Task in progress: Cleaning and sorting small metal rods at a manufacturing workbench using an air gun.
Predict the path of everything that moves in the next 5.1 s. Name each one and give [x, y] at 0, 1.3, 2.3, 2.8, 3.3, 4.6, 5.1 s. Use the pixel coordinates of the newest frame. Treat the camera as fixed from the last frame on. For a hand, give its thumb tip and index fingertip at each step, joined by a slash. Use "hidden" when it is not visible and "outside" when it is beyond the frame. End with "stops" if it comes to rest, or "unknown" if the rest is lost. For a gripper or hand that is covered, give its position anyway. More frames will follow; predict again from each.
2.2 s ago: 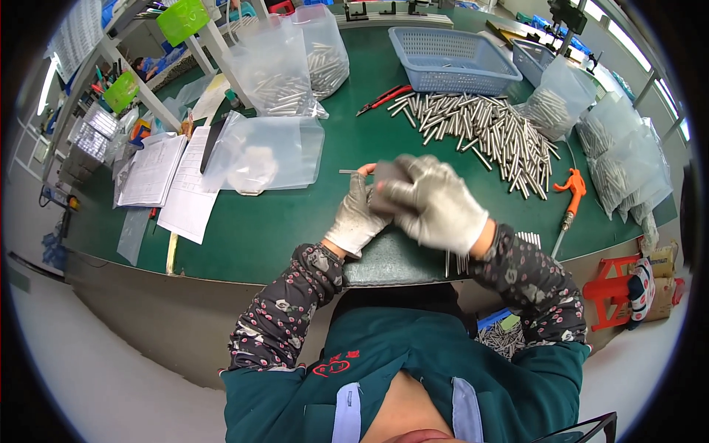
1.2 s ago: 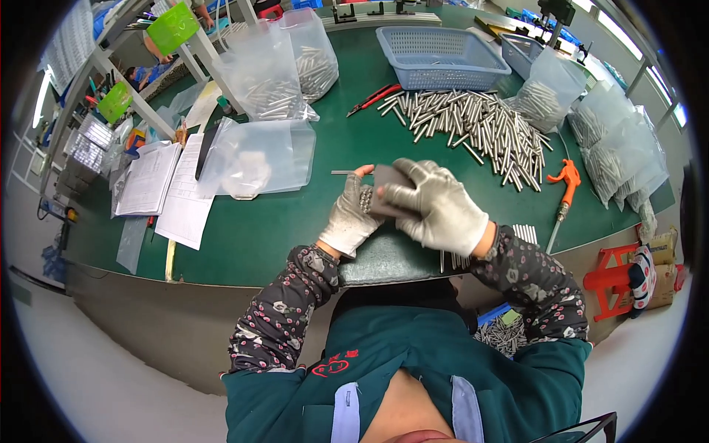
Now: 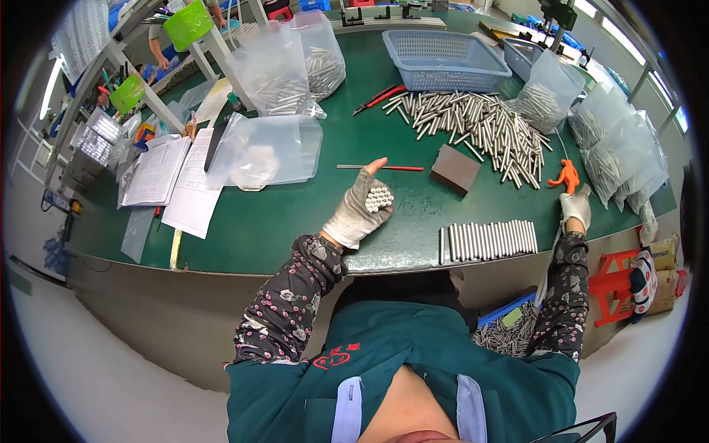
orange air gun: [568, 178] [505, 243] [473, 232] [469, 220] [473, 229] [476, 216] [489, 221]
right hand: [567, 195]/[584, 190] [493, 279]/[492, 266] [482, 261]/[491, 242] [477, 255]/[482, 239] [481, 257]/[487, 241] [482, 245]/[490, 232] [494, 252]/[500, 236]

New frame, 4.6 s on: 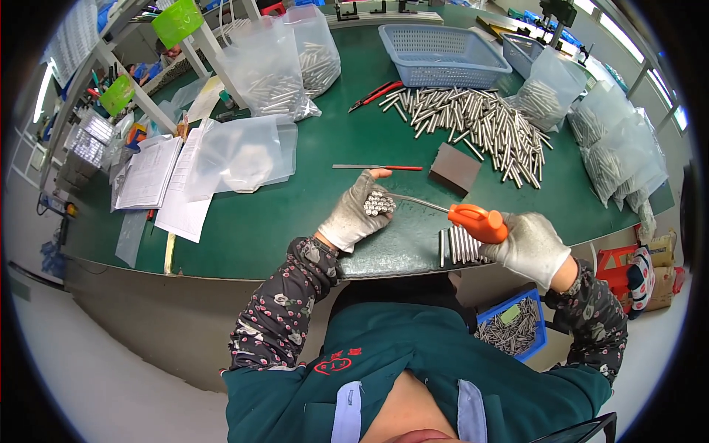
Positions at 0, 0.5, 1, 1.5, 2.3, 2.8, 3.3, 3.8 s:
left hand: [389, 221]/[391, 174] [387, 219]/[392, 188] [385, 213]/[386, 187] [387, 210]/[382, 188] [385, 208]/[382, 186] [388, 212]/[381, 189] [389, 216]/[386, 163] [389, 221]/[369, 149]

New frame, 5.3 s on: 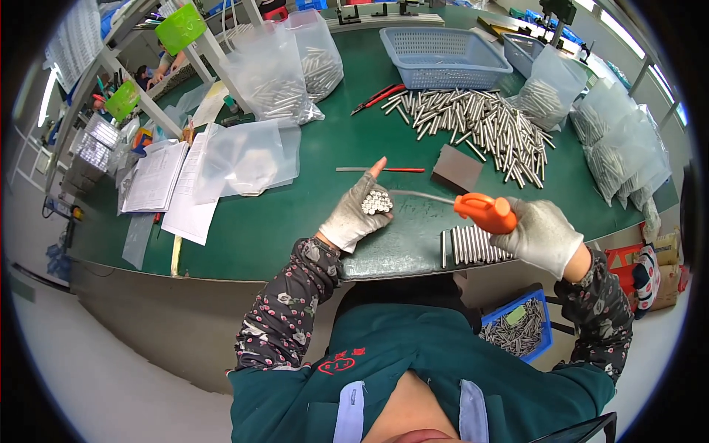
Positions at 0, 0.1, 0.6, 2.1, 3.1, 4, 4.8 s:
orange air gun: [487, 213] [494, 207] [486, 215] [510, 180] [555, 159] [549, 170] [550, 172]
left hand: [389, 224]/[380, 160] [388, 223]/[381, 160] [386, 216]/[367, 151] [395, 227]/[380, 156] [391, 229]/[379, 159] [390, 216]/[374, 156] [388, 215]/[369, 155]
right hand: [493, 242]/[498, 221] [496, 236]/[499, 219] [490, 244]/[490, 220] [506, 209]/[503, 198] [549, 163]/[553, 169] [555, 169]/[566, 158] [411, 206]/[406, 178]

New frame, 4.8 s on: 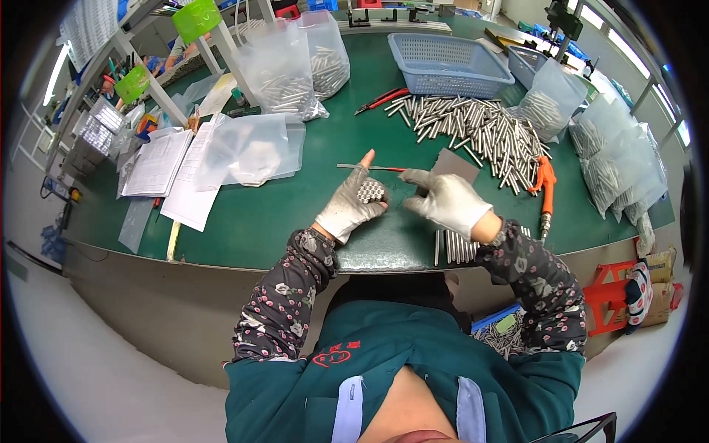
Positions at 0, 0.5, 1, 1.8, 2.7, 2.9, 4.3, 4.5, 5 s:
brown sanding block: [455, 168] [455, 168] [455, 168] [455, 168] [415, 152] [387, 173] [445, 164] stops
bundle of metal rods: [370, 192] [366, 196] [367, 193] [369, 195] [373, 193] [369, 196] [367, 193] [367, 187] [402, 159]
left hand: [386, 212]/[371, 153] [380, 224]/[349, 150] [379, 218]/[344, 142] [378, 217]/[359, 151] [385, 212]/[360, 148] [384, 217]/[355, 152] [358, 231]/[345, 181] [361, 223]/[349, 189] [396, 212]/[376, 190]
right hand: [409, 204]/[406, 177] [368, 201]/[368, 187] [374, 202]/[371, 186] [396, 198]/[389, 177] [414, 175]/[418, 147] [397, 195]/[395, 162] [362, 185]/[362, 176] [361, 171]/[366, 168] [406, 131]/[405, 137]

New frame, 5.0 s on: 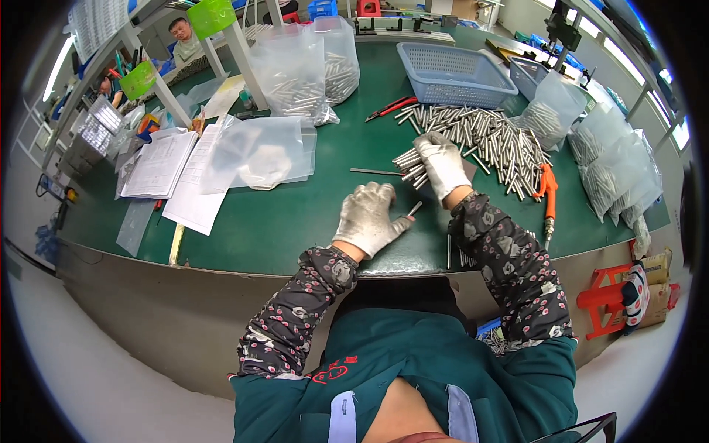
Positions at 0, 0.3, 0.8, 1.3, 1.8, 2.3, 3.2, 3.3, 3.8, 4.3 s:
bundle of metal rods: [412, 167] [421, 175] [385, 198] [395, 187] [404, 177] [370, 185] [377, 225] [372, 220] [367, 206] [366, 206]
left hand: [406, 220]/[386, 198] [392, 210]/[381, 207] [378, 209]/[374, 199] [387, 215]/[385, 204] [400, 226]/[371, 159] [394, 182]/[383, 174] [389, 233]/[384, 214] [386, 230]/[380, 211] [385, 224]/[376, 201] [387, 227]/[376, 203]
right hand: [417, 140]/[414, 146] [425, 143]/[424, 145] [393, 196]/[396, 191] [389, 201]/[394, 193] [412, 151]/[405, 158] [394, 176]/[383, 180] [380, 194]/[366, 191] [379, 191]/[366, 192] [378, 187]/[355, 192] [380, 189]/[357, 193]

